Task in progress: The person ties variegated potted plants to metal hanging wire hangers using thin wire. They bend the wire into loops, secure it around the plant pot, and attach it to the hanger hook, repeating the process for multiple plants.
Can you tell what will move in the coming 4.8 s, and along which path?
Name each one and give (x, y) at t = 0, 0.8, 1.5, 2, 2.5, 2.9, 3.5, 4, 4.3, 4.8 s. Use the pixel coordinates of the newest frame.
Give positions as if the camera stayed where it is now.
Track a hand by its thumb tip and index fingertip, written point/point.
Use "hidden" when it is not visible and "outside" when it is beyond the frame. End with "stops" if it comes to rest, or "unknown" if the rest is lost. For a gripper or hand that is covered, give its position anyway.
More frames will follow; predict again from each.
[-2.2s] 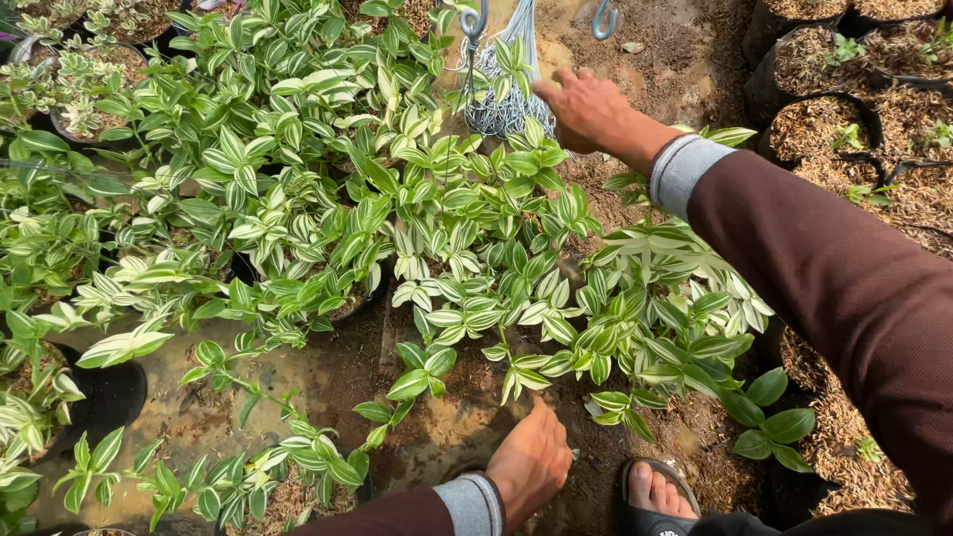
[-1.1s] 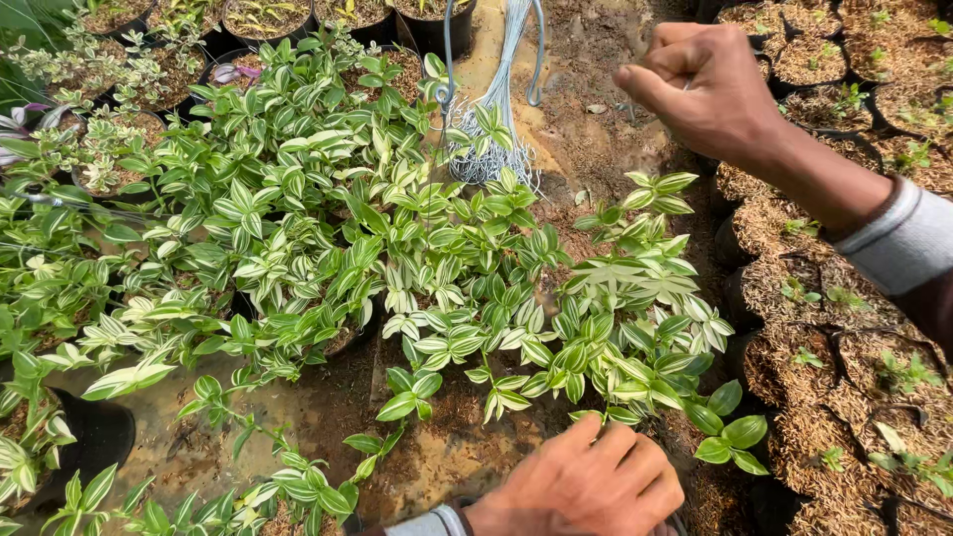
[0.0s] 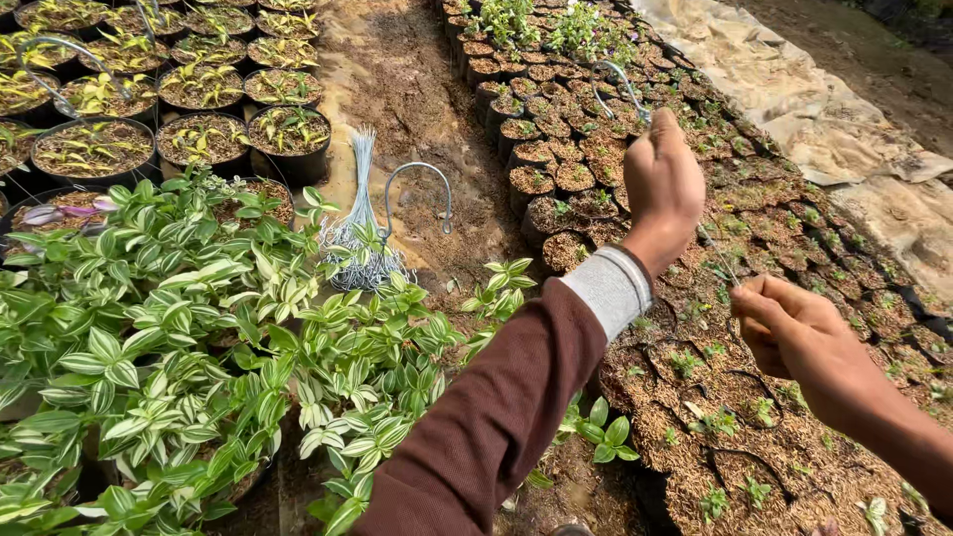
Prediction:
thin metal wire hanger with hook: (700, 231) (615, 234) (634, 192) (667, 148) (624, 176) (603, 187) (647, 150) (626, 153) (604, 164) (564, 216)
left hand: (656, 105)/(682, 160) (502, 147)/(535, 155) (609, 163)/(618, 169) (729, 207)/(740, 208) (608, 152)/(614, 151) (551, 147)/(554, 145) (673, 179)/(670, 167) (642, 162)/(640, 153) (604, 145)/(601, 138) (507, 143)/(509, 140)
right hand: (746, 295)/(744, 322) (724, 341)/(725, 369) (741, 287)/(725, 297) (755, 260)/(742, 276) (724, 279)/(714, 296) (719, 288)/(707, 303) (731, 270)/(716, 285) (713, 277)/(701, 293) (700, 287)/(691, 308) (675, 327)/(657, 316)

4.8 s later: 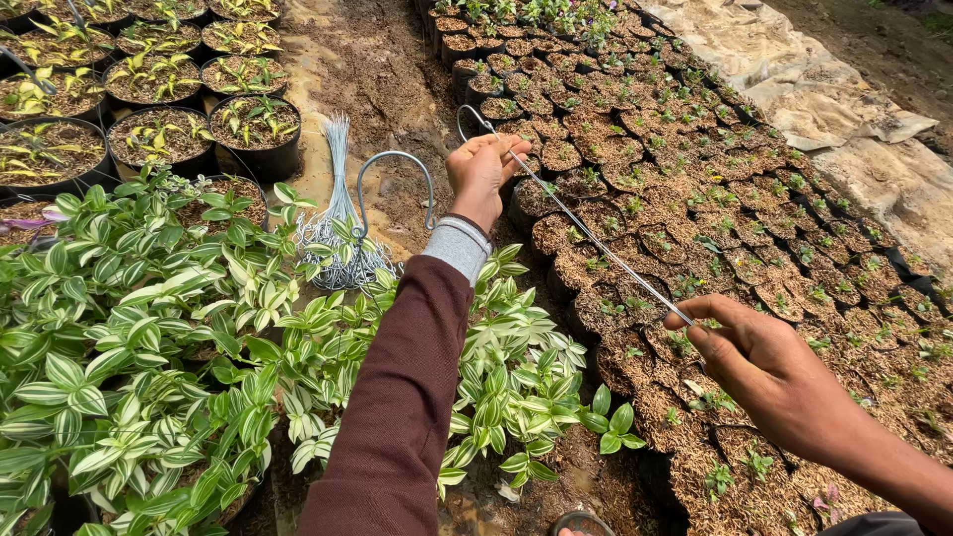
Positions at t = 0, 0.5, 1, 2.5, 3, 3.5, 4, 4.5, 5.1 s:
thin metal wire hanger with hook: (569, 216) (559, 211) (584, 185) (628, 175) (629, 194) (705, 214) (727, 201) (846, 310) (756, 339)
left hand: (507, 138)/(508, 135) (449, 145)/(448, 146) (496, 144)/(497, 143) (698, 214)/(684, 212) (668, 197)/(656, 205) (795, 234)/(778, 208) (842, 250)/(892, 195) (917, 327)/(898, 268) (823, 262)/(823, 275)
right hand: (687, 332)/(666, 320) (706, 296)/(697, 303) (726, 272)/(713, 278) (734, 277)/(725, 271) (760, 251)/(748, 262) outside/(925, 224) outside/(931, 237) (944, 225)/(920, 230) (833, 239)/(838, 217)

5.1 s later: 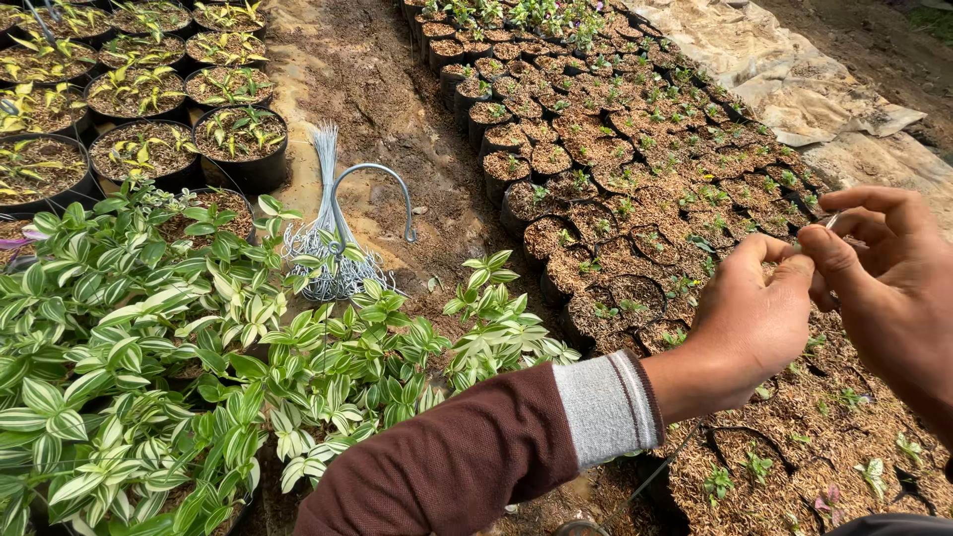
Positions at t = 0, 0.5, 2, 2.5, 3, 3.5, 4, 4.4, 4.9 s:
thin metal wire hanger with hook: (744, 335) (730, 343) (736, 363) (817, 359) (772, 394) (738, 389) (729, 387) (723, 377) (715, 374)
left hand: (808, 257)/(809, 269) (793, 251)/(790, 264) (812, 248)/(806, 270) (820, 359)/(815, 382) (730, 446)/(723, 466) (690, 443)/(683, 464) (678, 436)/(676, 457) (670, 431)/(669, 457) (663, 428)/(662, 453)
right hand: (817, 233)/(821, 211) (808, 241)/(799, 217) (822, 243)/(825, 229) (849, 218)/(832, 221) (863, 222)/(852, 216) (872, 206)/(885, 201) (868, 203)/(879, 202) (855, 207)/(862, 207) (845, 207)/(853, 208)

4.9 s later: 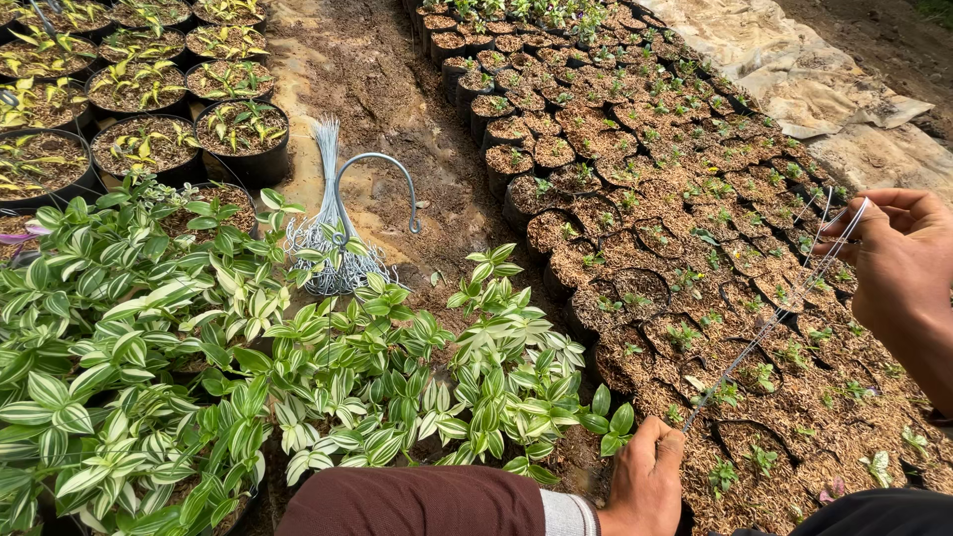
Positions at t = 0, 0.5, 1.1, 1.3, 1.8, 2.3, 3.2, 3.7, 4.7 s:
thin metal wire hanger with hook: (727, 375) (719, 372) (699, 361) (693, 356) (689, 341) (683, 314) stops
left hand: (674, 430)/(673, 455) (672, 430)/(669, 453) (664, 409)/(659, 430) (664, 399)/(659, 418) (661, 387)/(657, 406) (661, 356)/(658, 379) (659, 353)/(660, 369) (656, 357)/(654, 373) (649, 353)/(647, 371)
right hand: (858, 205)/(867, 205) (859, 206)/(869, 205) (867, 204)/(820, 215) (779, 227)/(772, 235) (740, 261)/(740, 257) (704, 285)/(694, 282) (701, 281)/(696, 282) (704, 283)/(718, 264) (700, 280)/(696, 292)

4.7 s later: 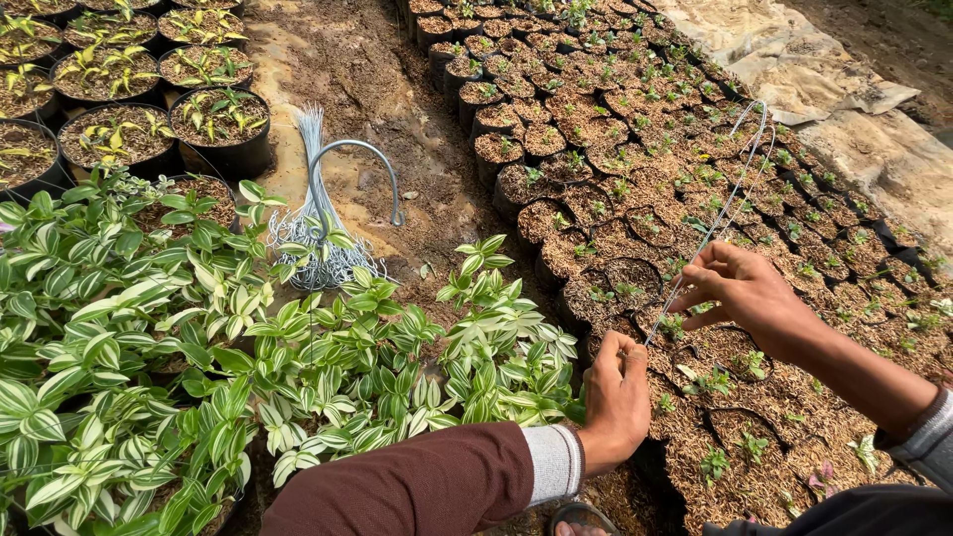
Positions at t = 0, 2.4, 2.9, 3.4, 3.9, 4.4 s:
thin metal wire hanger with hook: (670, 302) hidden hidden (588, 265) (570, 280) (573, 276)

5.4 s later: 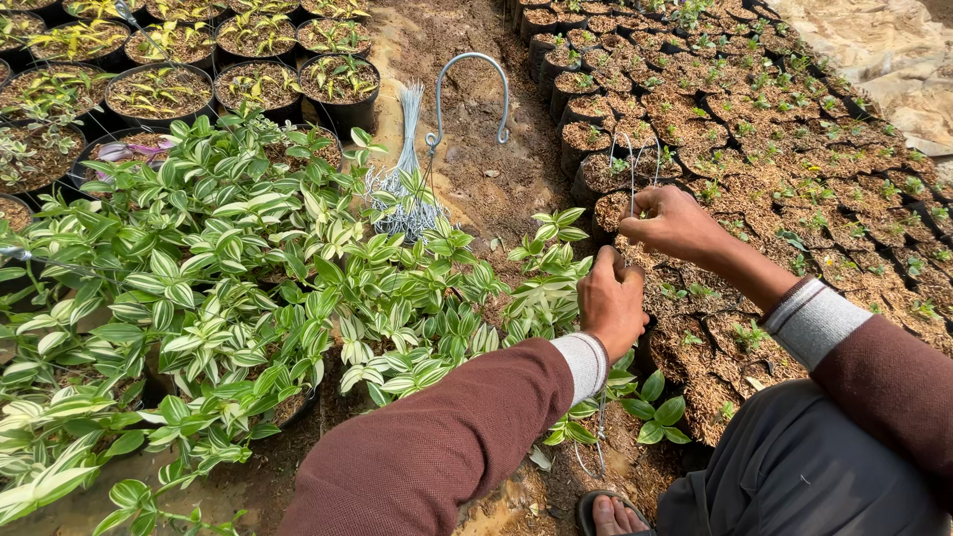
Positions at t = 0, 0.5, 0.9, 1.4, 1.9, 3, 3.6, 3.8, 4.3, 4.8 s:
thin metal wire hanger with hook: (624, 271) (625, 266) (622, 258) (621, 252) (627, 254) (648, 272) (646, 280) (645, 283) (655, 275) (664, 269)
left hand: (635, 266)/(628, 276) (632, 263)/(632, 272) (635, 252)/(634, 258) (624, 245)/(620, 252) (633, 257)/(623, 274) (637, 282)/(630, 302) (644, 295)/(640, 315) (647, 297)/(643, 317) (648, 289)/(644, 308) (653, 288)/(641, 306)
right hand: (625, 229)/(631, 235) (624, 222)/(631, 229) (626, 216)/(630, 227) (631, 208)/(627, 223) (645, 200)/(638, 218) (697, 200)/(695, 208) (667, 212)/(666, 227) (659, 214)/(662, 231) (695, 193)/(691, 201) (712, 185)/(706, 196)

